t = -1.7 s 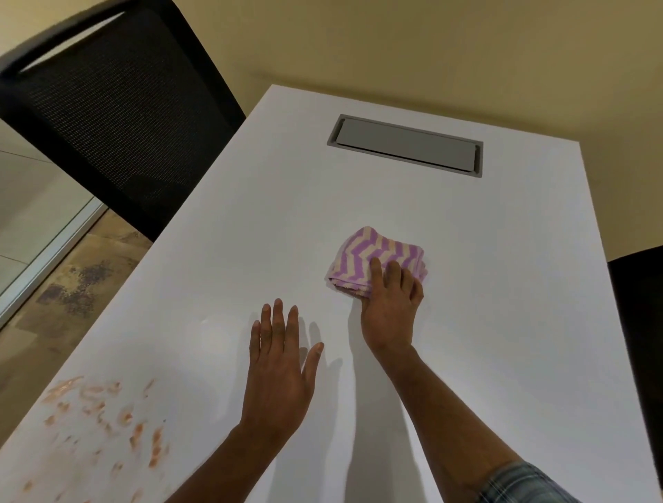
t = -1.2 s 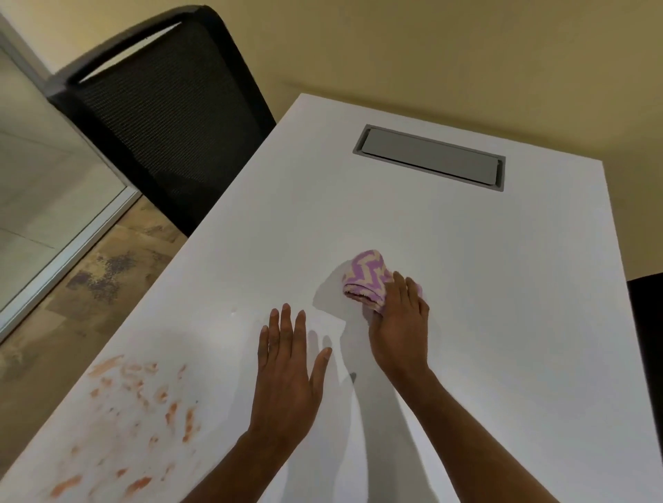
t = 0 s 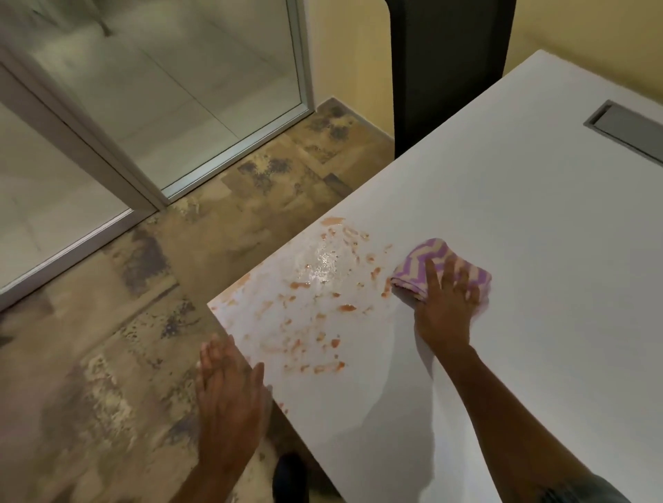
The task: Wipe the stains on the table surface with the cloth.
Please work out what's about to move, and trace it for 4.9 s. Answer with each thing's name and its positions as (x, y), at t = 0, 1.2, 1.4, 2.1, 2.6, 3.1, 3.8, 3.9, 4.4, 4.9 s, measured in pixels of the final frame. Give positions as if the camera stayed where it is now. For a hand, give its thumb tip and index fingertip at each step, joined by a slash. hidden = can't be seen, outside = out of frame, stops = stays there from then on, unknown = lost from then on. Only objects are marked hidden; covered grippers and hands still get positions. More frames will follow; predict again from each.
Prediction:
purple and white zigzag cloth: (440, 274) (352, 332) (361, 350) (308, 391) (287, 370) (302, 351) (282, 325) (283, 336) (277, 313) (270, 313)
left hand: (255, 367)/(227, 345) (290, 411)/(236, 381) (292, 420)/(238, 390) (246, 417)/(211, 390) (239, 404)/(208, 380) (239, 396)/(207, 371) (252, 398)/(216, 371) (261, 396)/(224, 369) (275, 396)/(235, 374) (277, 398)/(241, 375)
right hand: (417, 290)/(432, 265) (321, 356)/(340, 323) (350, 383)/(346, 344) (291, 425)/(286, 382) (269, 399)/(265, 362) (287, 382)/(286, 338) (274, 352)/(260, 316) (274, 365)/(262, 331) (273, 338)/(256, 303) (266, 343)/(244, 308)

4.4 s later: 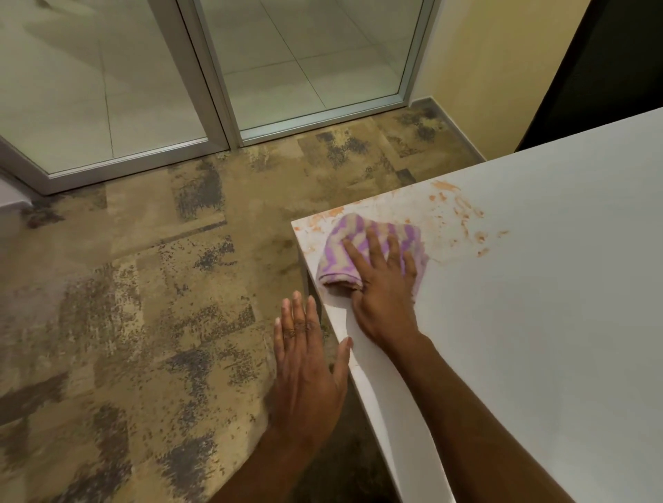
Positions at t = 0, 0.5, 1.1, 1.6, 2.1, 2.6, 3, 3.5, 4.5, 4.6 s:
purple and white zigzag cloth: (371, 254) (364, 252) (352, 252) (403, 236) (377, 241) (336, 244) (355, 217) (399, 258) (398, 275) (412, 300)
left hand: (346, 341)/(308, 301) (347, 344)/(314, 305) (362, 353)/(305, 306) (366, 332)/(316, 289) (377, 334)/(299, 274) (373, 331)/(294, 284) (373, 329)/(296, 279) (328, 301)/(294, 259) (336, 267)/(321, 235) (342, 263)/(329, 231)
right hand: (356, 281)/(351, 236) (346, 283)/(337, 236) (330, 279)/(324, 237) (384, 258)/(381, 218) (365, 261)/(361, 226) (328, 272)/(312, 239) (316, 237)/(329, 194) (380, 271)/(381, 241) (365, 294)/(371, 250) (384, 320)/(387, 285)

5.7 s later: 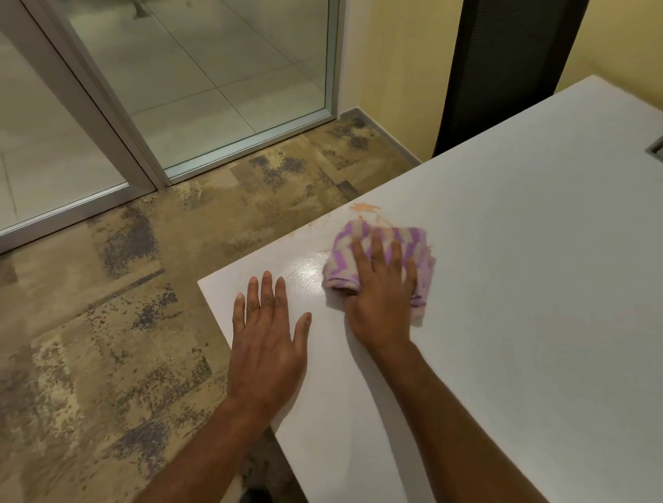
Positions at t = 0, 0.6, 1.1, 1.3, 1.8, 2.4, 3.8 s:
purple and white zigzag cloth: (378, 261) (407, 256) (361, 261) (393, 276) (367, 220) (327, 280) (258, 315)
left hand: (304, 314)/(277, 276) (309, 304)/(282, 264) (308, 303)/(283, 267) (308, 303)/(283, 265) (306, 304)/(283, 268) (286, 294)/(244, 259) (193, 310)/(163, 280)
right hand: (348, 281)/(362, 234) (374, 272)/(396, 228) (324, 290)/(338, 242) (360, 292)/(376, 259) (338, 238)/(346, 196) (299, 313)/(307, 268) (222, 363)/(218, 303)

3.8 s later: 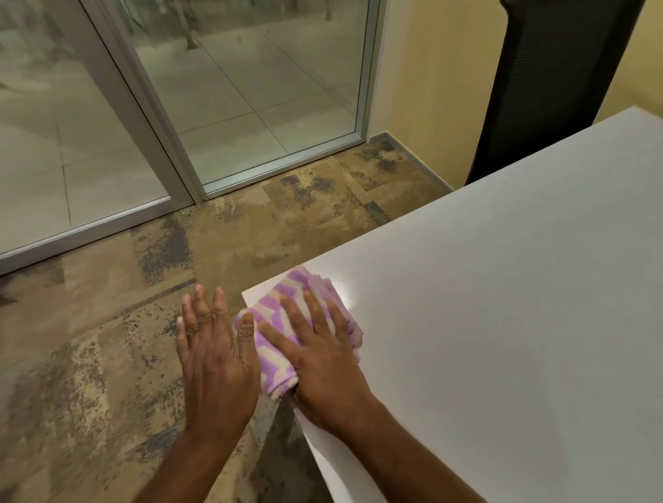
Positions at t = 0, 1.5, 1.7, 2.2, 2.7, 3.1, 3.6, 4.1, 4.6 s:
purple and white zigzag cloth: (298, 329) (378, 242) (327, 264) (311, 342) (376, 429) (453, 346) (363, 330) (303, 373) (316, 380)
left hand: (243, 319)/(215, 289) (269, 309)/(246, 279) (269, 304)/(244, 274) (274, 328)/(247, 293) (305, 366)/(281, 327) (317, 398)/(292, 346) (285, 375)/(264, 330) (245, 337)/(234, 303) (222, 344)/(222, 310)
right hand: (263, 373)/(262, 314) (348, 259)/(359, 223) (300, 291)/(301, 247) (269, 385)/(271, 335) (350, 464)/(353, 409) (428, 372)/(442, 330) (323, 355)/(348, 305) (260, 394)/(280, 342) (299, 400)/(305, 413)

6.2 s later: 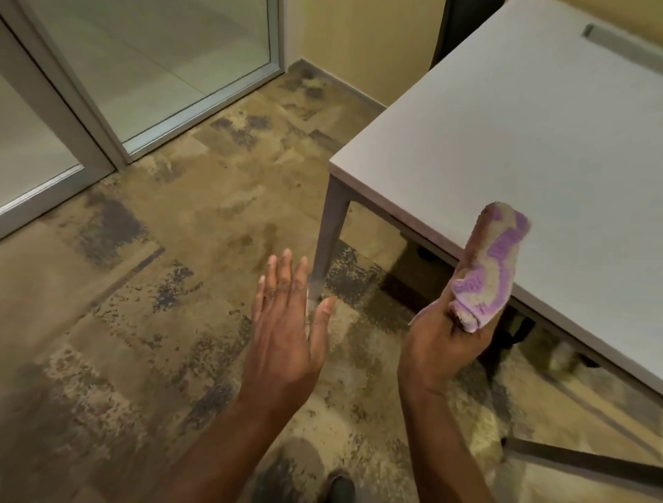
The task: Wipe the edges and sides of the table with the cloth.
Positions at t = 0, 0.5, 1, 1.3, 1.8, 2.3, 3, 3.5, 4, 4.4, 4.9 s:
purple and white zigzag cloth: hidden hidden (456, 263) (407, 240) (421, 246) (366, 200) (398, 229) (362, 200) (319, 162) (397, 130) (433, 127)

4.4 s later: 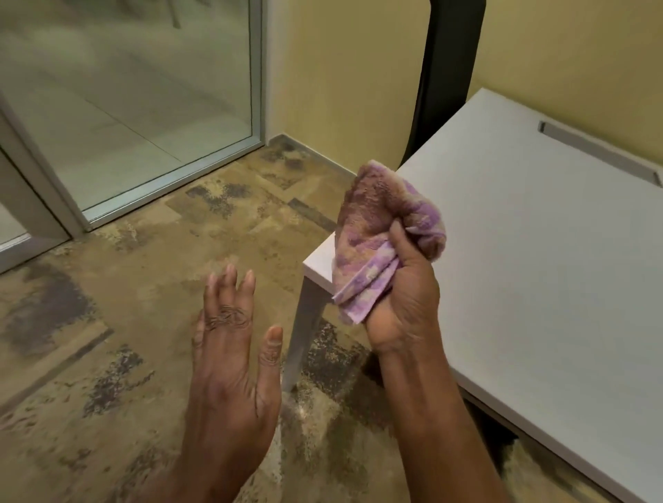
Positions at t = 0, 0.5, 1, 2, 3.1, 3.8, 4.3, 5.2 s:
purple and white zigzag cloth: (382, 236) (425, 238) (416, 230) (375, 171) (356, 197) (346, 199) (315, 248) (360, 195)
left hand: (272, 329)/(246, 271) (318, 327)/(302, 271) (281, 322)/(290, 266) (332, 297)/(341, 256) (307, 304)/(308, 270) (269, 270)/(263, 244) (254, 261)/(251, 240) (244, 261)/(245, 241)
right hand: (385, 224)/(367, 219) (440, 217)/(413, 207) (430, 206)/(415, 212) (376, 176)/(383, 153) (338, 217)/(339, 210) (340, 198)/(345, 198) (287, 274)/(288, 264) (345, 212)/(348, 199)

